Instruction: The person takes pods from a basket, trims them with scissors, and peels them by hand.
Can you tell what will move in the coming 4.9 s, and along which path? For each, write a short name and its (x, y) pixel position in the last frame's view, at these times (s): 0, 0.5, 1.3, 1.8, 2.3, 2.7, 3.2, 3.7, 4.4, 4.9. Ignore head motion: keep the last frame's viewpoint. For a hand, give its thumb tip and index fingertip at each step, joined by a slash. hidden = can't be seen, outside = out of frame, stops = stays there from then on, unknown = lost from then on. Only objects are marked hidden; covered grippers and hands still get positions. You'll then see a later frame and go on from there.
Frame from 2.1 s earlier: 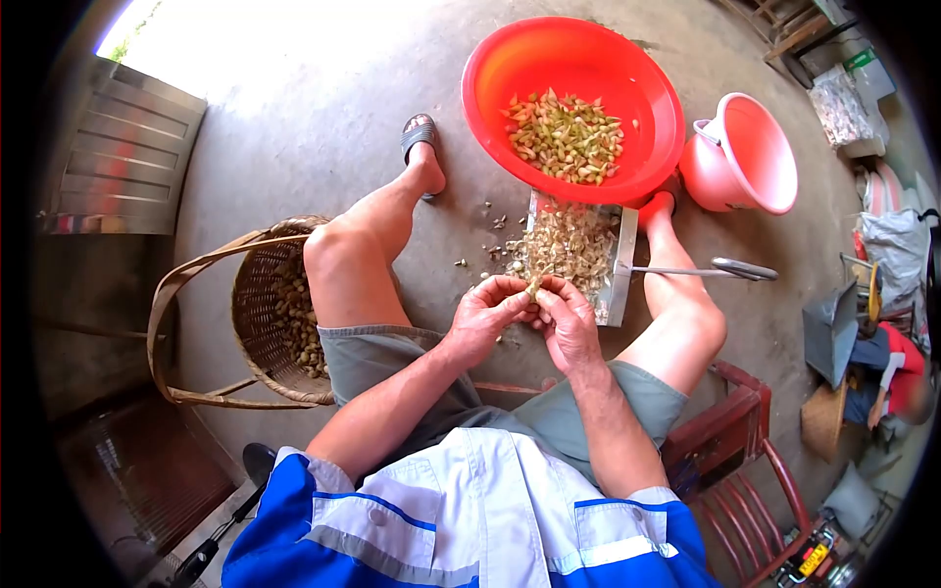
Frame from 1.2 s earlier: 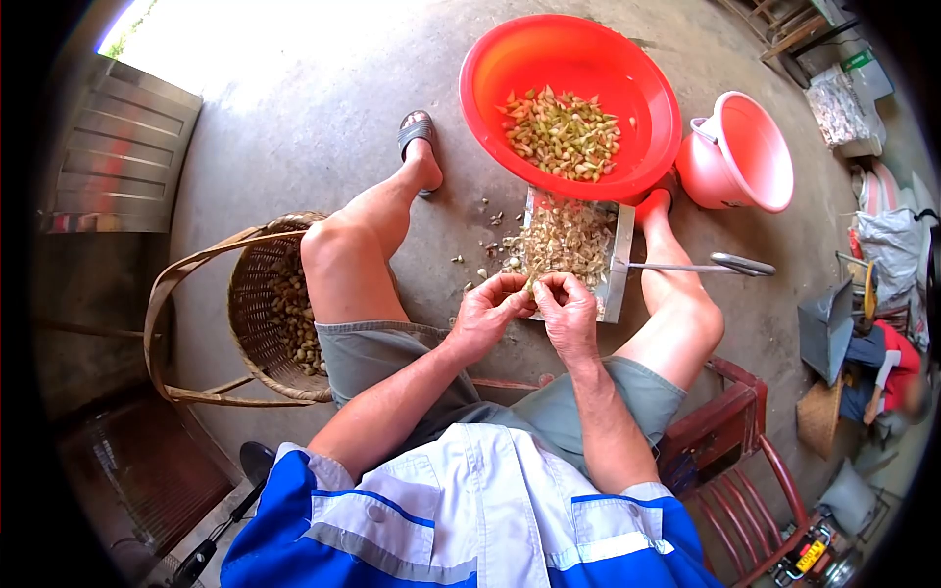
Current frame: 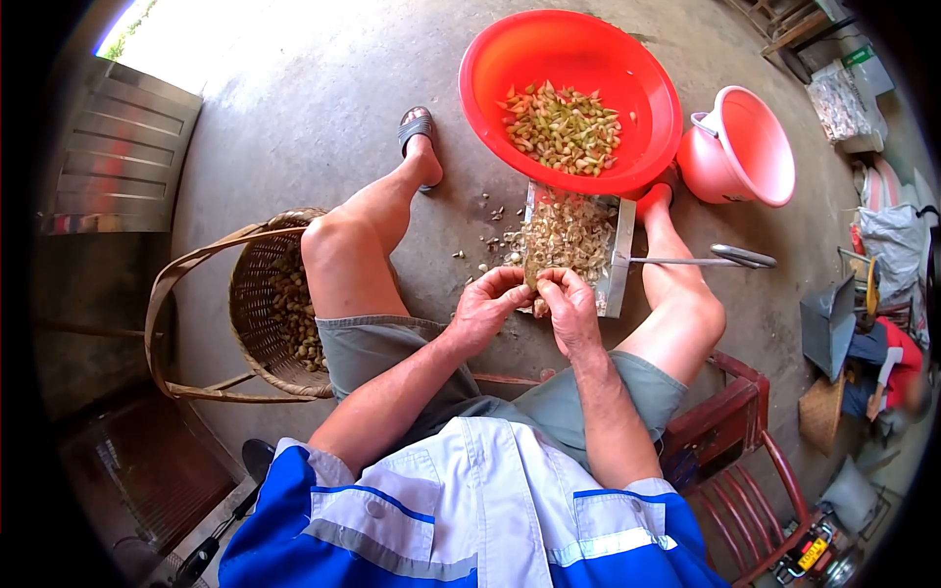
left hand: (524, 287)/(530, 277) (524, 287)/(525, 275) (506, 274)/(513, 264) (519, 284)/(528, 272) (519, 286)/(530, 274) (518, 282)/(528, 273) (521, 285)/(524, 279) (520, 282)/(524, 270) stops
right hand: (540, 282)/(539, 278) (536, 283)/(537, 284) (550, 280)/(548, 275) (536, 286)/(536, 286) (540, 286)/(541, 290) (537, 284)/(538, 287) (538, 285)/(541, 291) (542, 283)/(546, 286) (558, 276)/(561, 266) (539, 285)/(535, 285)

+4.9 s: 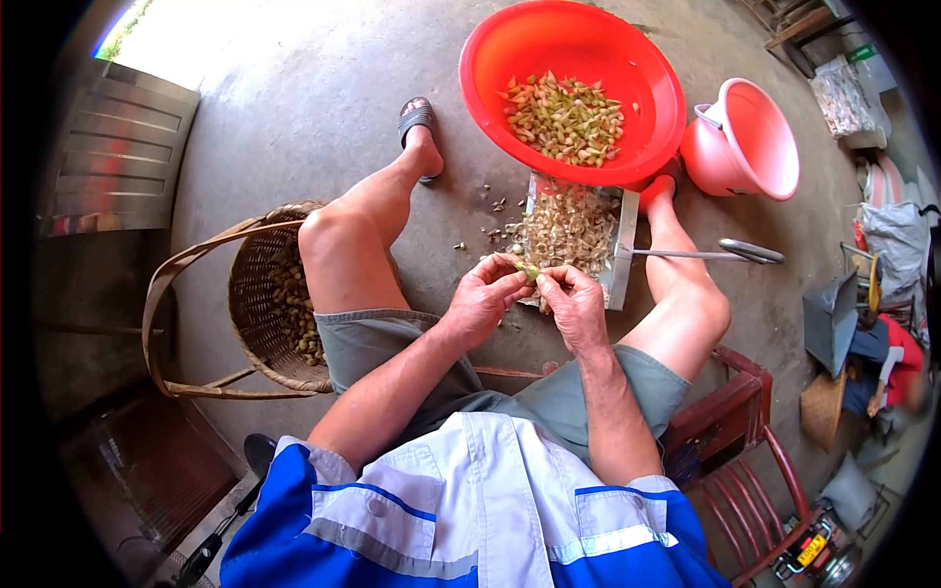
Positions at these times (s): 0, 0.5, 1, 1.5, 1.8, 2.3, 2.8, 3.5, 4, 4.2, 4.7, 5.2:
left hand: (519, 275)/(523, 264) (516, 271)/(521, 261) (511, 270)/(516, 266) (514, 272)/(519, 264) (512, 272)/(520, 260) (534, 287)/(535, 276) (528, 287)/(523, 277) (529, 292)/(523, 278) (528, 281)/(533, 275) (528, 281)/(538, 276) (525, 276)/(533, 272) (532, 284)/(541, 282)
right hand: (541, 278)/(538, 278) (544, 276)/(542, 275) (540, 278)/(540, 280) (557, 269)/(559, 265) (571, 265)/(571, 255) (540, 272)/(548, 276) (561, 261)/(567, 262) (541, 271)/(544, 281) (565, 265)/(558, 261) (549, 271)/(547, 271) (576, 256)/(574, 271) (546, 273)/(551, 275)

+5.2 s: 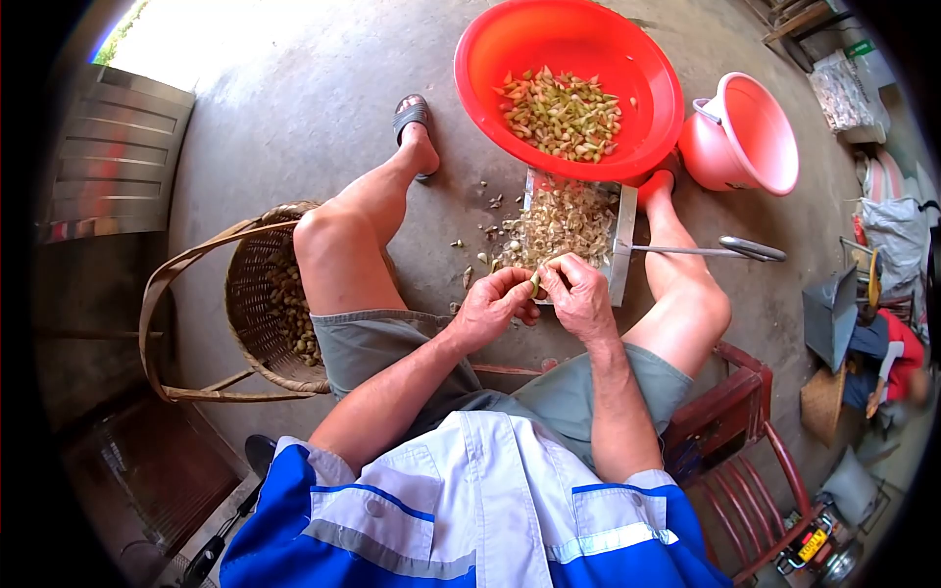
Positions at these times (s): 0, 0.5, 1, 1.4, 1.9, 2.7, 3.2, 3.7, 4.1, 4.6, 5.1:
small green pod with long tip: (535, 279) (528, 275) (525, 281) (518, 281) (530, 277) (529, 273) (522, 274) (520, 277) (520, 280) (514, 273) (510, 265)
left hand: (529, 282)/(538, 279) (530, 284)/(528, 275) (532, 290)/(527, 275) (525, 288)/(521, 276) (514, 269)/(530, 275) (513, 265)/(526, 271) (527, 284)/(524, 271) (525, 287)/(520, 272) (526, 288)/(522, 276) (522, 280)/(514, 268) (511, 266)/(508, 263)
right hand: (543, 271)/(548, 273) (569, 257)/(570, 255) (540, 272)/(549, 279) (547, 268)/(553, 272) (545, 274)/(538, 263) (555, 264)/(560, 271) (554, 263)/(556, 259) (557, 259)/(559, 268) (537, 266)/(547, 276) (576, 250)/(578, 239) (557, 257)/(560, 258)

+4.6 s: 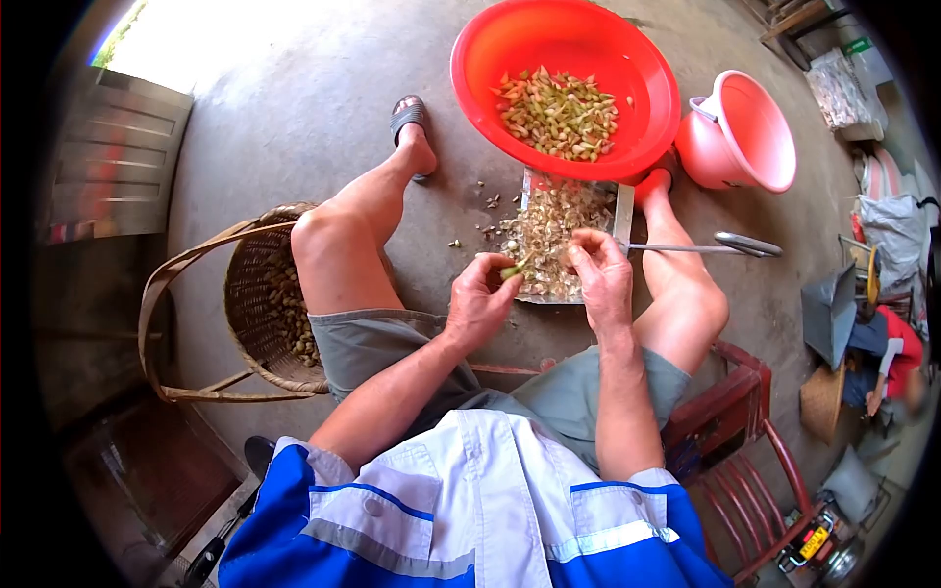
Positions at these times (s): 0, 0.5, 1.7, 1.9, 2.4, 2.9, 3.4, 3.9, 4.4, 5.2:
blue-handled scissors: (687, 453) (687, 453) (694, 445) (695, 444) (692, 457) (607, 406) (550, 324) (565, 321) (628, 365) (691, 450)
left hand: (519, 279)/(511, 267) (507, 265)/(504, 262) (508, 274)/(512, 272) (507, 276)/(512, 274) (493, 267)/(506, 278) (490, 261)/(507, 276) (497, 262)/(517, 274) (495, 261)/(508, 267) (549, 155)/(537, 137) unknown
right hand: (572, 248)/(575, 238) (553, 256)/(556, 257) (726, 420)/(737, 414) (689, 449)/(709, 448) (701, 448)/(704, 444) (585, 403)/(601, 359) (537, 342)/(552, 305) (543, 334)/(550, 316) (602, 361)/(617, 330) (689, 443)/(705, 443)

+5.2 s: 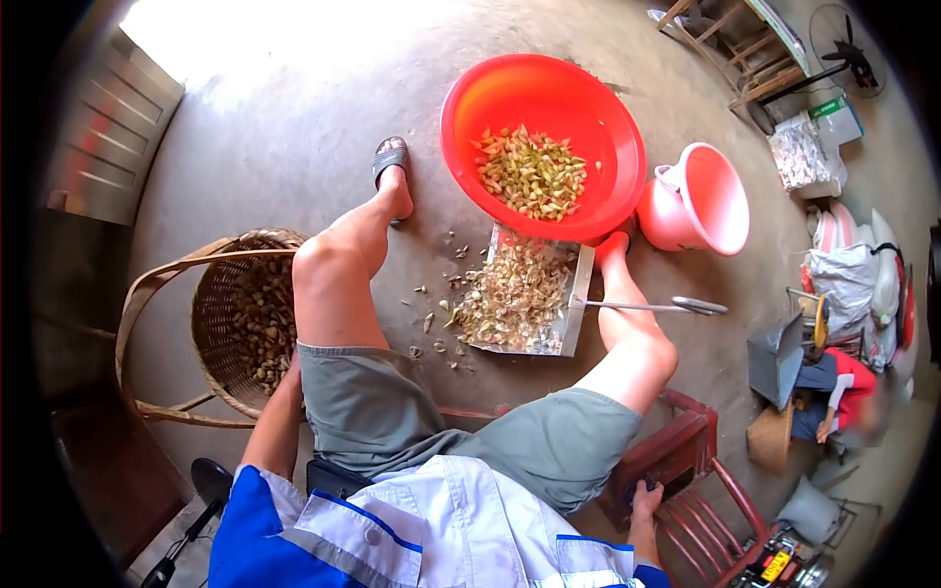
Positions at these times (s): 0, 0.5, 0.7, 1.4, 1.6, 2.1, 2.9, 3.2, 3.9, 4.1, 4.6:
small yellowish-tan pod: hidden hidden hidden (287, 315) (444, 327) (492, 330) (496, 330) (494, 328) (496, 328) (495, 326) (488, 320)
right hand: (640, 481)/(655, 481) (678, 456)/(687, 449) (654, 420)/(663, 404) (469, 368)/(465, 353) (483, 352)/(477, 340) (501, 328)/(499, 328) (502, 333)/(502, 327) (503, 330)/(502, 328) (501, 327)/(503, 331) stops

